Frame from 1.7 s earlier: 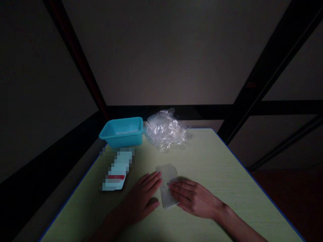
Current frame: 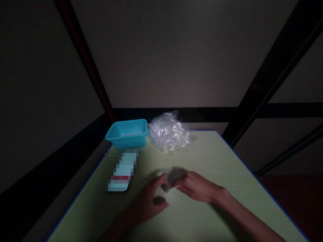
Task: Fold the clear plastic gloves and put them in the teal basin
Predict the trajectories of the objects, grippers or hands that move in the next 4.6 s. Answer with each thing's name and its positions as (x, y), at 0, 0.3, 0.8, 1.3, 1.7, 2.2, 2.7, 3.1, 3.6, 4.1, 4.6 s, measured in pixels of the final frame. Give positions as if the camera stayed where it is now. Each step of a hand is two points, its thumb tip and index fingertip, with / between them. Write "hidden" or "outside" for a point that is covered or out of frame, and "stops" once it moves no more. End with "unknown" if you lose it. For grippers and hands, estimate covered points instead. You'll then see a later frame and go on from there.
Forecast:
clear plastic glove: (173, 182) (176, 183) (174, 175) (173, 175) (172, 176) (175, 175) (175, 176) (174, 173) (172, 176) stops
left hand: (161, 201)/(167, 177) (166, 188)/(167, 194) (164, 184)/(164, 171) (163, 180)/(155, 162) (162, 179)/(156, 165) (173, 194)/(175, 171) (177, 197)/(174, 173) (173, 198)/(175, 174) (175, 199)/(174, 172) (169, 197)/(165, 171) (167, 169)/(169, 172)
right hand: (176, 187)/(171, 192) (179, 186)/(178, 189) (178, 175)/(186, 177) (179, 174)/(178, 176) (178, 173)/(176, 175) (178, 173)/(176, 174) (182, 171)/(178, 165) (164, 190)/(162, 170) (169, 189)/(169, 169) (171, 192)/(173, 167) (174, 186)/(172, 184)

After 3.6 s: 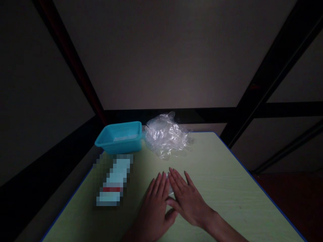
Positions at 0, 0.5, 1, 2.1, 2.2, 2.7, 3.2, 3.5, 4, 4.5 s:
left hand: (172, 209)/(171, 179) (166, 207)/(161, 178) (163, 177)/(166, 180) (160, 175)/(159, 177) (159, 174)/(157, 177) (165, 178)/(162, 181) (168, 180)/(160, 185) (167, 179)/(160, 184) (164, 178)/(158, 176) (167, 184)/(166, 182)
right hand: (166, 200)/(166, 176) (168, 202)/(169, 174) (171, 196)/(169, 193) (170, 179)/(172, 183) (169, 181)/(172, 183) (172, 175)/(175, 179) (174, 175)/(177, 179) (173, 173)/(176, 176) (172, 180)/(177, 166) (172, 175)/(177, 160)

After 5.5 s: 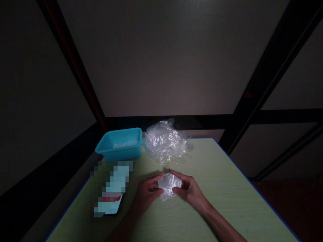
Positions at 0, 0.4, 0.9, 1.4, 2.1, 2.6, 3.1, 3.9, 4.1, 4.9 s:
clear plastic glove: (169, 186) (169, 185) (169, 187) (169, 187) (175, 176) (168, 187) (168, 186) (170, 193) (171, 195) (174, 181)
left hand: (166, 191)/(164, 175) (164, 185)/(162, 169) (167, 194)/(167, 179) (168, 195)/(167, 176) (158, 178)/(163, 172) (164, 187)/(157, 167) unknown
right hand: (170, 192)/(167, 171) (170, 192)/(168, 170) (170, 193)/(167, 173) (171, 192)/(167, 174) (178, 180)/(179, 166) (176, 189)/(169, 183) (175, 179)/(175, 172) (169, 195)/(168, 189) (170, 197)/(167, 189) (171, 181)/(169, 176)

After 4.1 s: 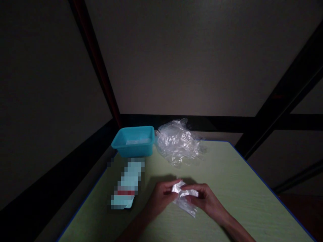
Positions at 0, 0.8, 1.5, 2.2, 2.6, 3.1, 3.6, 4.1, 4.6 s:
clear plastic glove: (185, 198) (186, 184) (175, 161) (169, 156) (167, 155) (157, 145) (147, 132) (138, 141) (136, 143)
teal plastic basin: (134, 141) (134, 141) (134, 141) (131, 139) (136, 141) (139, 141) (141, 140) stops
left hand: (181, 196)/(182, 180) (178, 184)/(183, 169) (158, 156)/(164, 145) (141, 147)/(147, 144) (148, 151)/(154, 145) (154, 157)/(157, 153) (156, 156)/(158, 150) stops
right hand: (184, 200)/(180, 191) (185, 184)/(182, 177) (175, 160)/(175, 158) (170, 156)/(170, 154) (169, 153)/(170, 154) (160, 145)/(160, 145) (151, 133)/(151, 123) (144, 135)/(140, 137) (141, 140)/(133, 141)

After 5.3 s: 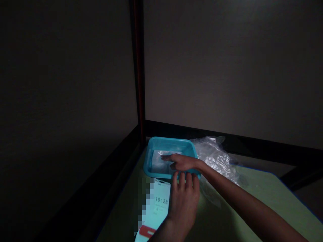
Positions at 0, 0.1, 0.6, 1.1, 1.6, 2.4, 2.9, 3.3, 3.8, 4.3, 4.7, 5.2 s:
left hand: (191, 188)/(193, 175) (191, 188)/(193, 174) (190, 184)/(192, 169) (192, 185)/(192, 169) (192, 185)/(192, 168) (192, 185)/(192, 168) (191, 184)/(193, 168) (189, 184)/(196, 173) (185, 181)/(192, 171) (189, 182)/(195, 171) (211, 198)/(212, 184) (213, 199)/(211, 187)
right hand: (172, 168)/(159, 160) (171, 168)/(159, 160) (171, 165)/(159, 158) (173, 160)/(163, 156) (172, 160)/(163, 156) (171, 161)/(162, 159) (179, 155)/(171, 153) (221, 169)/(211, 165) (266, 216)/(249, 205) (262, 235)/(243, 222) outside/(241, 234) outside

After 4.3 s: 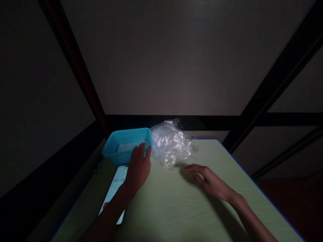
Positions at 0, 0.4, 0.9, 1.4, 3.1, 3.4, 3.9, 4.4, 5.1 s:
clear plastic glove: hidden hidden hidden hidden (202, 158) (210, 151) (206, 147) (187, 179) (194, 205)
left hand: (146, 158)/(151, 148) (167, 166)/(168, 156) (168, 166)/(168, 159) (174, 155)/(175, 139) (163, 176)/(168, 172) (161, 174)/(165, 171) (174, 185)/(177, 185) (145, 170)/(150, 169) (184, 198)/(186, 181)
right hand: (192, 177)/(183, 173) (188, 182)/(179, 181) (194, 186)/(185, 184) (198, 179)/(188, 172) (209, 162)/(208, 159) (219, 155)/(210, 154) (227, 136)/(223, 140) (190, 204)/(194, 214) (184, 186)/(172, 183)

